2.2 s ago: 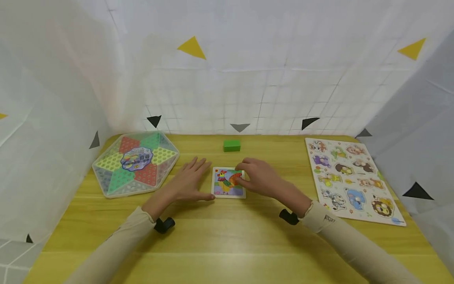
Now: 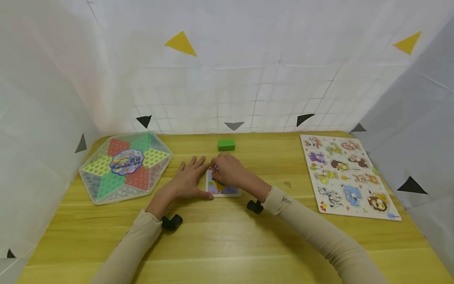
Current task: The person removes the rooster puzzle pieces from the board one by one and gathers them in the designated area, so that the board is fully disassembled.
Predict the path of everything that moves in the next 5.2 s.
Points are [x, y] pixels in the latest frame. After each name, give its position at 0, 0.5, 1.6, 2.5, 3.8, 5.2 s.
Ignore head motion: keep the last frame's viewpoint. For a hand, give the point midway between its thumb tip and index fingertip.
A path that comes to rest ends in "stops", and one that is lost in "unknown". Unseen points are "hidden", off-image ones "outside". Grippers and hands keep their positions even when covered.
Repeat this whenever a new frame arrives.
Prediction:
purple jigsaw piece with rooster head: [214, 172] [213, 172] [214, 171] [221, 168] [246, 168] [247, 170]
right hand: [216, 172] [216, 172] [217, 173] [224, 170] [251, 169] [252, 172]

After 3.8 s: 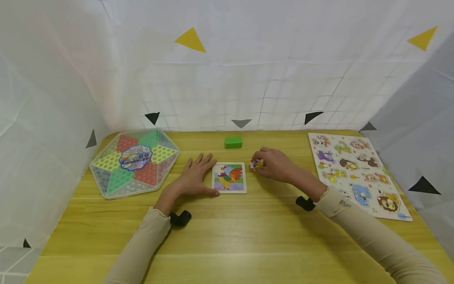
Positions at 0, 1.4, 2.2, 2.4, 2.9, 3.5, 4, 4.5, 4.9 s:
right hand: [259, 167] [260, 170] [259, 170] [260, 170] [261, 169] [255, 166] [244, 167] [236, 168] [231, 170]

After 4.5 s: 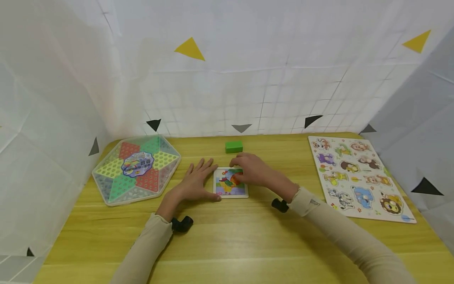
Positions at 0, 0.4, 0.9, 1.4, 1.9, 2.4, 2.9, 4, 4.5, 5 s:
blue and purple jigsaw piece: [231, 173] [231, 173] [229, 173] [228, 173] [228, 172] [228, 173] [227, 174] [248, 167] [259, 166] [268, 168]
right hand: [237, 172] [232, 175] [229, 175] [229, 177] [229, 176] [229, 176] [229, 175] [248, 170] [258, 170] [268, 171]

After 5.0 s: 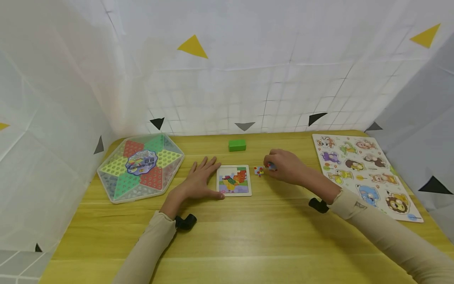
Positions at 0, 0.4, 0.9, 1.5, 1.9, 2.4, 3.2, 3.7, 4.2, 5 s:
right hand: [271, 170] [274, 172] [272, 173] [272, 173] [271, 173] [266, 172] [254, 171] [246, 173] [242, 175] [242, 176]

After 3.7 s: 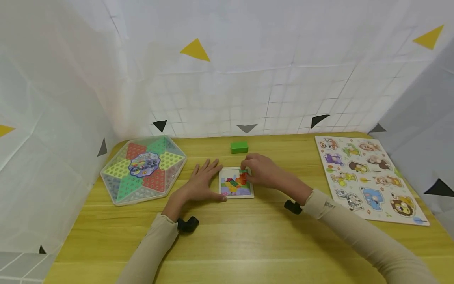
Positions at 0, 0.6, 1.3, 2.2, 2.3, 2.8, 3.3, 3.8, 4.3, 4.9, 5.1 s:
green and red jigsaw piece: [244, 174] [244, 174] [243, 175] [242, 172] [242, 172] [242, 171] [246, 169] [258, 169] [270, 169] [282, 170] [285, 170]
right hand: [249, 175] [244, 177] [245, 178] [243, 178] [244, 178] [242, 174] [247, 173] [260, 172] [270, 172] [282, 173] [285, 173]

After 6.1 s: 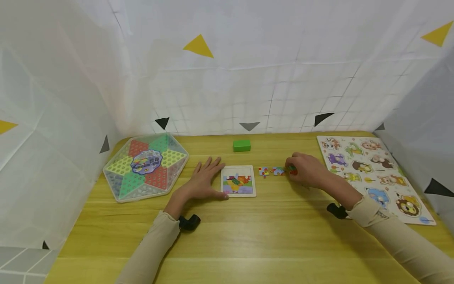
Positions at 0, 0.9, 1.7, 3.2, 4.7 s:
right hand: [292, 173] [291, 172] [277, 168] [249, 171] [230, 181]

